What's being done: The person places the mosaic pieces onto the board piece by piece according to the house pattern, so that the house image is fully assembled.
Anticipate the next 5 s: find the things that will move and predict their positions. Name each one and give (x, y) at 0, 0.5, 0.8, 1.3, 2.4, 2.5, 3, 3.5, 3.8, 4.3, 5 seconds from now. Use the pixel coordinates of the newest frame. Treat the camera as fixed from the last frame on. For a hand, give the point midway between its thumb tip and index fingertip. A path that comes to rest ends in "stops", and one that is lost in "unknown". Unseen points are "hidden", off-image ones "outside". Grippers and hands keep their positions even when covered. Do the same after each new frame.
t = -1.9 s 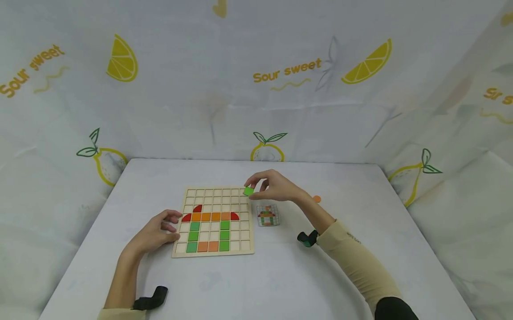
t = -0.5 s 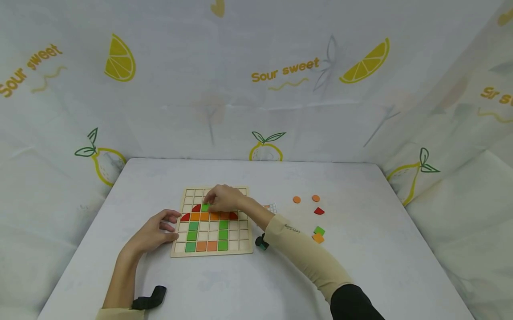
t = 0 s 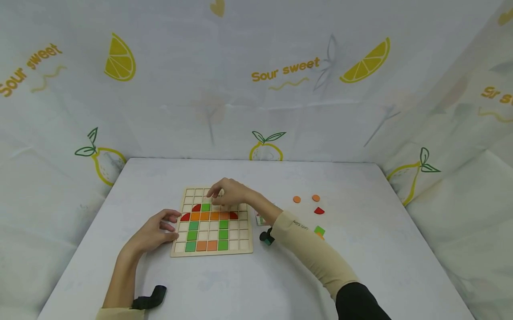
green square tile: (320, 230) (320, 230) (320, 230) (320, 230) (320, 230) (319, 231) (321, 231) (321, 228) (317, 219) (292, 210) (245, 199)
right hand: (216, 201) (236, 186) (252, 181) (285, 184) (325, 231) (325, 233) (327, 235) (327, 231) (323, 223) (297, 213) (251, 202)

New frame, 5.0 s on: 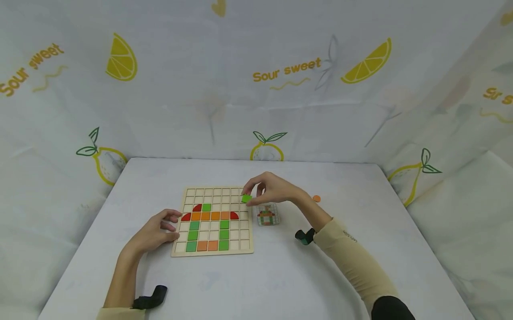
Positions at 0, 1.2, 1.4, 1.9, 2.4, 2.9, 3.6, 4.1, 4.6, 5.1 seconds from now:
green square tile: (246, 199) (216, 207) stops
right hand: (252, 202) (220, 208) (221, 208) (231, 204) (256, 194) (292, 198) (325, 213) stops

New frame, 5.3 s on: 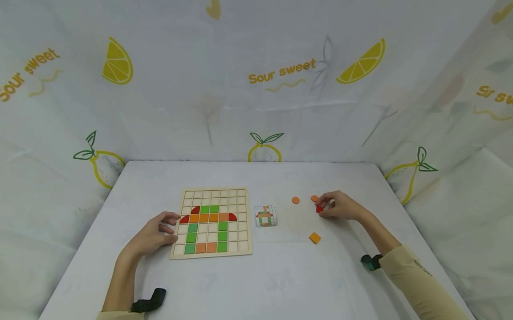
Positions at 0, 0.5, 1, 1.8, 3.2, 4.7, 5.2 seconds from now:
red quarter-circle tile: (319, 209) (319, 208) (310, 201) (265, 191) (223, 208) stops
right hand: (325, 211) (323, 212) (315, 205) (270, 195) (225, 209) (296, 198) (319, 230)

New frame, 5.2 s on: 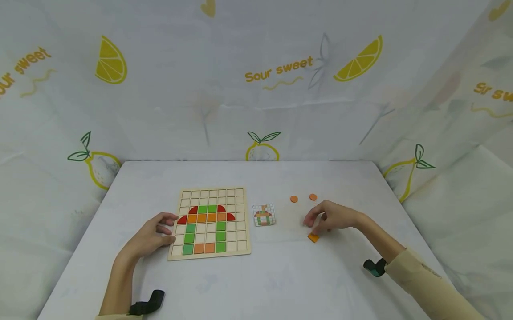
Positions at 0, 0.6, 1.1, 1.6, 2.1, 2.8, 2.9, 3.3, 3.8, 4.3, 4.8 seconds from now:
orange square tile: (313, 237) (314, 237) (311, 233) (293, 215) (269, 197) (229, 188) (226, 190) (215, 198) stops
right hand: (317, 229) (322, 238) (319, 236) (301, 218) (277, 200) (237, 191) (232, 193) (222, 200) (219, 202) (233, 191) (275, 185)

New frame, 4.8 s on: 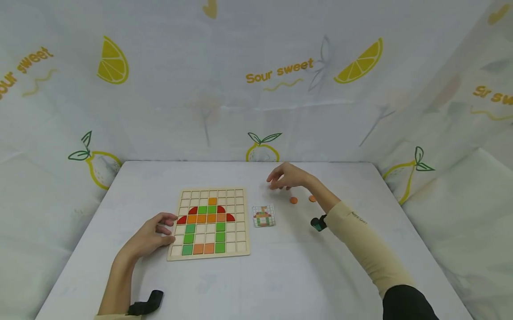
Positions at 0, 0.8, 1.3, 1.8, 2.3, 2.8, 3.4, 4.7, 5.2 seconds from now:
orange round tile: (293, 200) (294, 200) (293, 199) (284, 194) (253, 185) (224, 187) (212, 193) stops
right hand: (275, 186) (301, 201) (301, 202) (290, 196) (259, 188) (228, 190) (217, 193) (292, 183) (315, 198)

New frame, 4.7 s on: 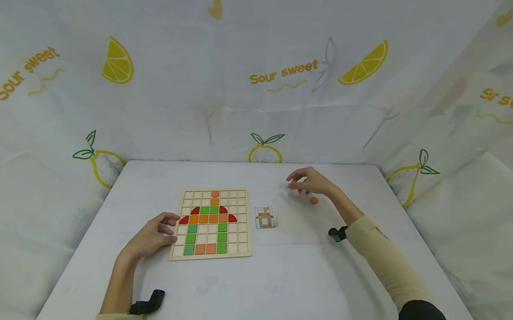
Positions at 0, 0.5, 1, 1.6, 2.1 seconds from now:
orange round tile: (314, 200) (314, 200) (313, 200) (296, 189) (246, 187)
right hand: (295, 185) (317, 199) (320, 203) (301, 193) (255, 189)

